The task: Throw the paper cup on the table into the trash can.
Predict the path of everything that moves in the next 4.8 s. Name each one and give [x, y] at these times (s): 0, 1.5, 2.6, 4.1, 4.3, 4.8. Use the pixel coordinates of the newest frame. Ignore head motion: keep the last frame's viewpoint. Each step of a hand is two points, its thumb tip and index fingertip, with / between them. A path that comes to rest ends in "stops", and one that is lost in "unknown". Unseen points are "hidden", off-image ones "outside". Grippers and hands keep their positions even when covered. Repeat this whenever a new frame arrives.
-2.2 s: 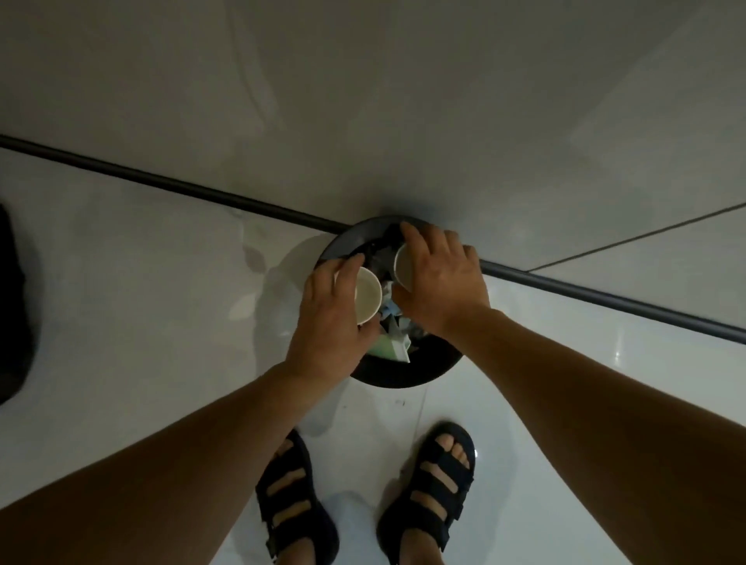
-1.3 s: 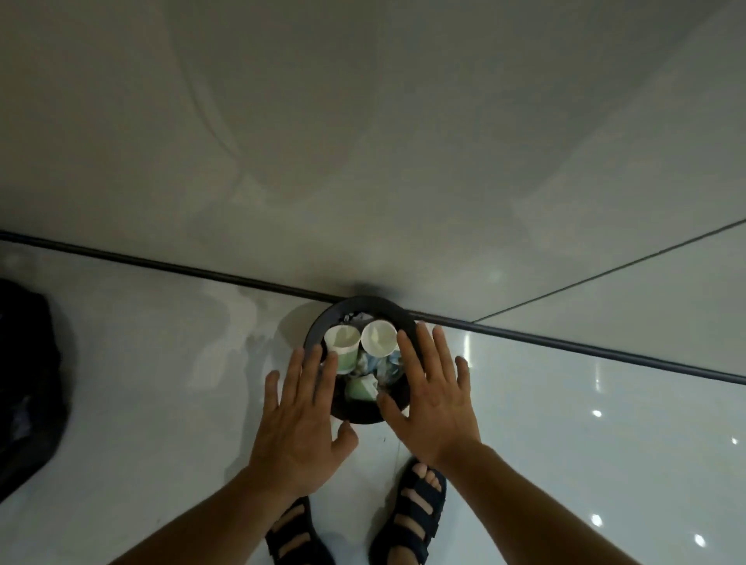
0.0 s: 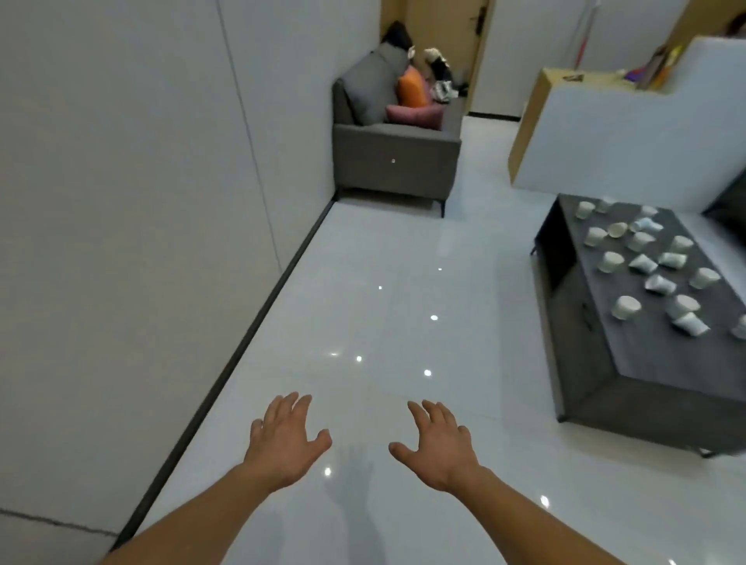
blue and white paper cup: [626, 308] [626, 308] [627, 307] [636, 284] [645, 289] [648, 281]
blue and white paper cup: [691, 325] [691, 325] [691, 325] [698, 324] [689, 337] [654, 317]
left hand: [327, 425]/[306, 390] [644, 242]/[634, 229] [612, 268]/[617, 262] [641, 282]/[646, 276] [649, 287]/[654, 282] [653, 279]/[656, 271]
right hand: [392, 441]/[412, 399] [663, 271]/[684, 268] [627, 304]/[637, 300] [690, 309]/[719, 314] [684, 330]/[711, 325] [655, 301]/[677, 305]

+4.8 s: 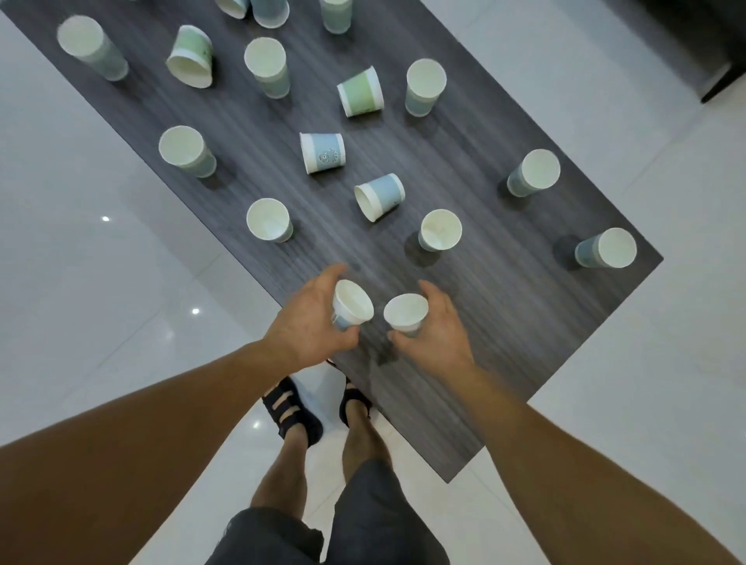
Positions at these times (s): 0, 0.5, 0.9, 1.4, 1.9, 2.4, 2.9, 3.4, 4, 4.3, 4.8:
blue and white paper cup: [351, 304] [53, 478] outside hidden outside hidden outside outside outside outside outside
blue and white paper cup: [406, 315] [256, 352] outside outside outside outside outside outside outside outside outside
left hand: [358, 329]/[345, 265] [145, 467]/[57, 396] outside outside outside outside outside outside outside outside outside
right hand: [391, 332]/[421, 283] [242, 405]/[225, 329] outside outside outside outside outside outside outside outside outside

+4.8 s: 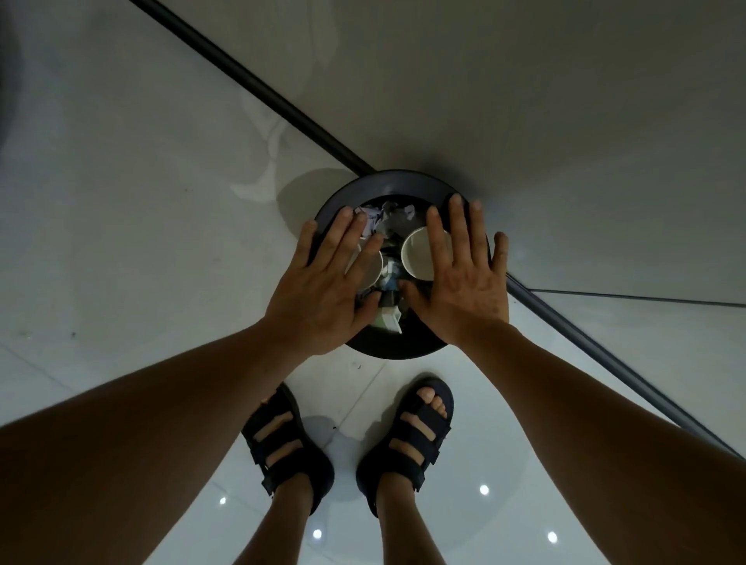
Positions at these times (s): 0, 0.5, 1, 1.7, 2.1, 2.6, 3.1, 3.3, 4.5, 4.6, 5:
left hand: [377, 290]/[372, 234] [367, 284]/[351, 222] unknown
right hand: [402, 276]/[438, 206] [408, 296]/[449, 214] unknown

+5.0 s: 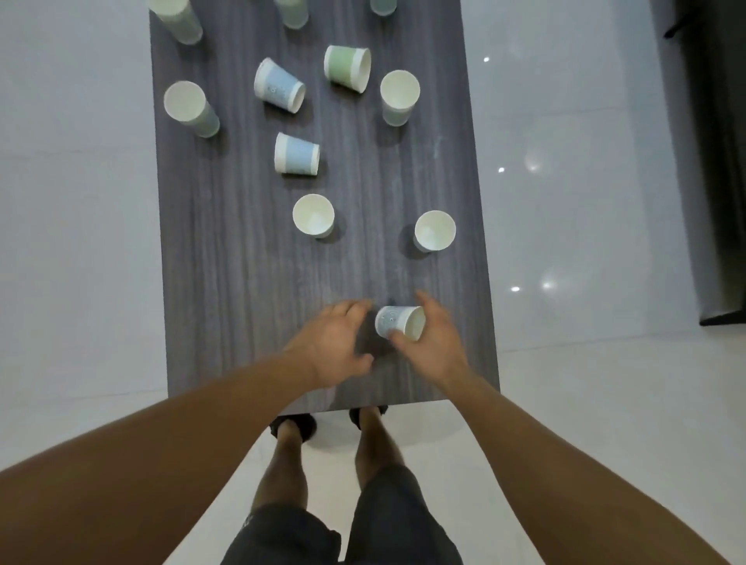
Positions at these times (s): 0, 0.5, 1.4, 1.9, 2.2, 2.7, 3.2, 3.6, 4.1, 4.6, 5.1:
blue and white paper cup: [400, 323] [347, 306] [129, 414] outside outside outside outside outside outside outside outside
blue and white paper cup: [434, 232] [429, 231] [251, 360] outside outside outside outside outside outside outside outside
left hand: [374, 355]/[369, 296] [348, 333]/[340, 263] [139, 456]/[72, 389] outside outside outside outside outside outside outside outside
right hand: [390, 331]/[418, 288] [402, 245]/[434, 203] [216, 399]/[195, 337] outside outside outside outside outside outside outside outside

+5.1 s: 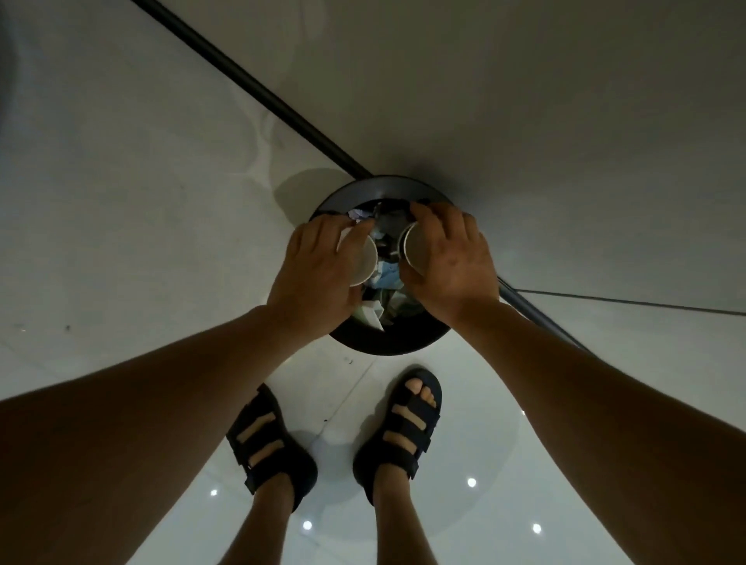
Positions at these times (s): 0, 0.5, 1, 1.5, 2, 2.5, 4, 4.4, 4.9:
left hand: [354, 292]/[362, 228] [380, 281]/[373, 219] [497, 246]/[453, 90] unknown
right hand: [400, 264]/[418, 208] [390, 285]/[410, 208] [481, 324]/[567, 186] unknown

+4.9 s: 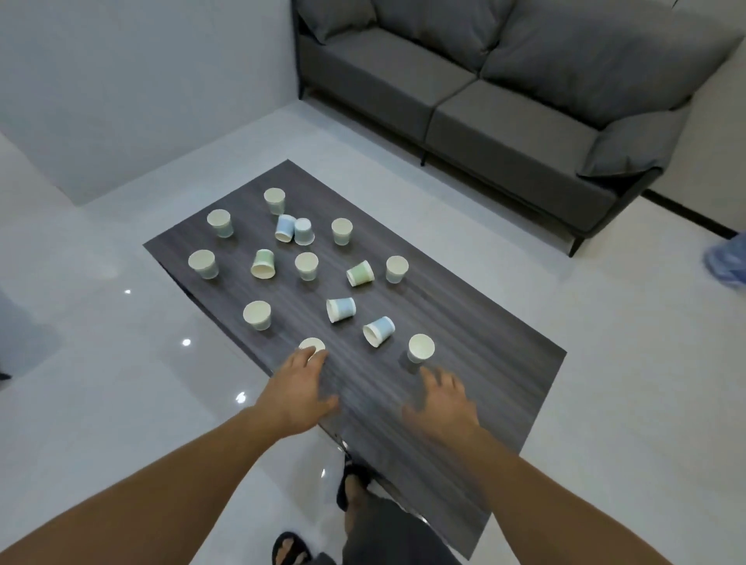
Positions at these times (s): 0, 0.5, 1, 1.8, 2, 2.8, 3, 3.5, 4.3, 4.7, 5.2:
blue and white paper cup: [420, 348] [420, 348] [378, 348] [325, 344] [311, 332] [105, 452] outside outside hidden hidden hidden
blue and white paper cup: [379, 331] [379, 331] [379, 331] [363, 348] [352, 332] [188, 394] [125, 491] outside hidden hidden hidden
left hand: [338, 393]/[323, 346] [373, 333]/[366, 304] [376, 344]/[377, 313] [329, 347]/[322, 319] [313, 335]/[306, 299] [126, 453]/[70, 434] outside unknown
right hand: [401, 402]/[423, 363] [406, 350]/[418, 323] [373, 339]/[387, 323] [365, 353]/[358, 331] [342, 337]/[352, 312] [187, 410]/[158, 382] [130, 511]/[80, 493] outside unknown

